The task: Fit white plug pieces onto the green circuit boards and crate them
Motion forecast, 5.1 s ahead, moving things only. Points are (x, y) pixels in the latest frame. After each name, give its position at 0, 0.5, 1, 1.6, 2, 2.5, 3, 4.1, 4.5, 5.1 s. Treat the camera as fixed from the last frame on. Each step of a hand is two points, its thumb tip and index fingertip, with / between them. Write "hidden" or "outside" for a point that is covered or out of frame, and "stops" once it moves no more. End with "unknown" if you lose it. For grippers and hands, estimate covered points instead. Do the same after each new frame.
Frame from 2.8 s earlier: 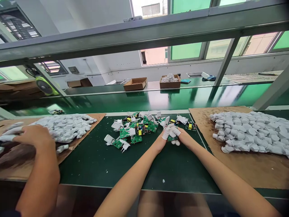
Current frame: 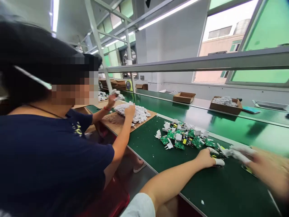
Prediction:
green circuit board with white plug: (220, 158) (229, 149) (232, 146) (234, 150) (241, 152) (221, 135) (209, 123) stops
white plastic piece: hidden hidden hidden hidden hidden hidden hidden hidden (253, 161) (229, 152)
left hand: (227, 167)/(220, 156) (222, 164)/(220, 153) (223, 159)/(219, 146) (214, 144)/(213, 143) (213, 145)/(216, 146) (192, 127)/(195, 129) (191, 131)/(194, 133) (218, 154)/(215, 147) (212, 140)/(212, 146) (209, 141)/(216, 148)

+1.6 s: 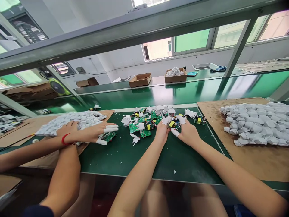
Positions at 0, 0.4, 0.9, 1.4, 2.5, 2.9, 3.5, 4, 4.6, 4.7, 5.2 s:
green circuit board with white plug: (174, 124) (180, 123) (161, 112) (147, 104) stops
green circuit board with white plug: hidden hidden hidden (170, 123) (174, 122) (169, 121) (173, 124) (174, 125) (174, 124) (174, 124) (177, 130)
white plastic piece: hidden hidden hidden hidden hidden (198, 116) (183, 117) (178, 121) (174, 121) (174, 121) (177, 127)
left hand: (171, 117)/(171, 116) (170, 118)/(174, 117) (147, 111)/(151, 110) (148, 115)/(153, 115) (176, 123)/(173, 119) (168, 114)/(170, 119) (168, 115)/(175, 117) (180, 123)/(178, 120) (178, 120)/(175, 118) (177, 119)/(175, 118) (176, 117)/(180, 118)
right hand: (173, 128)/(176, 116) (176, 127)/(179, 116) (174, 112)/(179, 105) (188, 117)/(190, 115) (229, 128)/(224, 130) (194, 116)/(192, 113) (180, 122)/(177, 120) (177, 126)/(174, 120) (176, 129)/(175, 118) (176, 128)/(175, 119) (175, 126)/(172, 124)

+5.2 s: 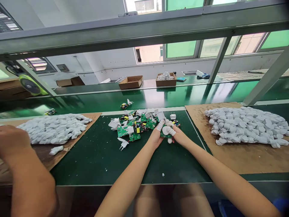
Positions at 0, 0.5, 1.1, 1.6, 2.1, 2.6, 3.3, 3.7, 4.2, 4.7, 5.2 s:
green circuit board with white plug: (166, 133) (167, 133) (170, 132) (169, 131) (170, 132) (165, 124) (166, 130) (164, 130) (166, 131) (163, 126) (165, 128)
white plastic piece: (166, 130) (166, 130) (170, 128) (169, 128) (170, 129) (172, 119) hidden hidden hidden hidden hidden
white plastic piece: hidden hidden hidden hidden hidden hidden hidden hidden (234, 94) (167, 119) (169, 124)
left hand: (165, 120)/(170, 120) (163, 119)/(169, 122) (172, 126)/(173, 124) (167, 122)/(172, 124) unknown
right hand: (164, 128)/(162, 126) (165, 127)/(163, 128) (171, 122)/(167, 126) (168, 124)/(166, 126) (167, 126)/(165, 126) (170, 125)/(172, 126) (223, 117)/(219, 114) (224, 115)/(221, 114) (231, 94)/(230, 96) (163, 121)/(163, 119) (168, 127)/(164, 124)

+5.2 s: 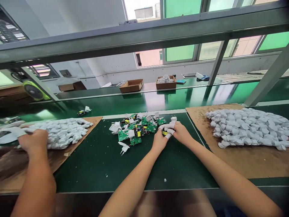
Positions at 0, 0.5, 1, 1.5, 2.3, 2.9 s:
green circuit board with white plug: (166, 131) (166, 127) (167, 129) (167, 130) (167, 130) (168, 101)
left hand: (170, 133)/(168, 126) (163, 121)/(167, 122) (162, 123)/(165, 122) (164, 126)/(165, 122) stops
right hand: (169, 130)/(164, 127) (166, 134)/(169, 122) (166, 133)/(168, 122) (166, 134)/(169, 126) (166, 133)/(167, 123) (167, 104)/(172, 101)

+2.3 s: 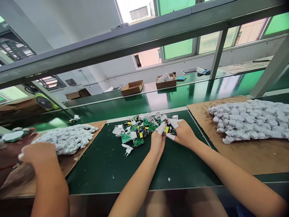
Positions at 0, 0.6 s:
green circuit board with white plug: (168, 129) (168, 100)
right hand: (167, 132)/(168, 122) (167, 103)/(172, 99)

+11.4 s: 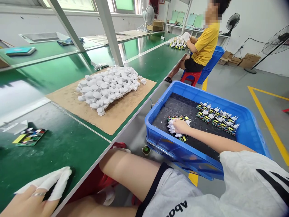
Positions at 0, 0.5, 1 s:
bunch of green circuit boards with plugs: (177, 127) (183, 121) (170, 102)
right hand: (175, 129)/(173, 126) (178, 116)/(181, 110) (169, 86)/(173, 83)

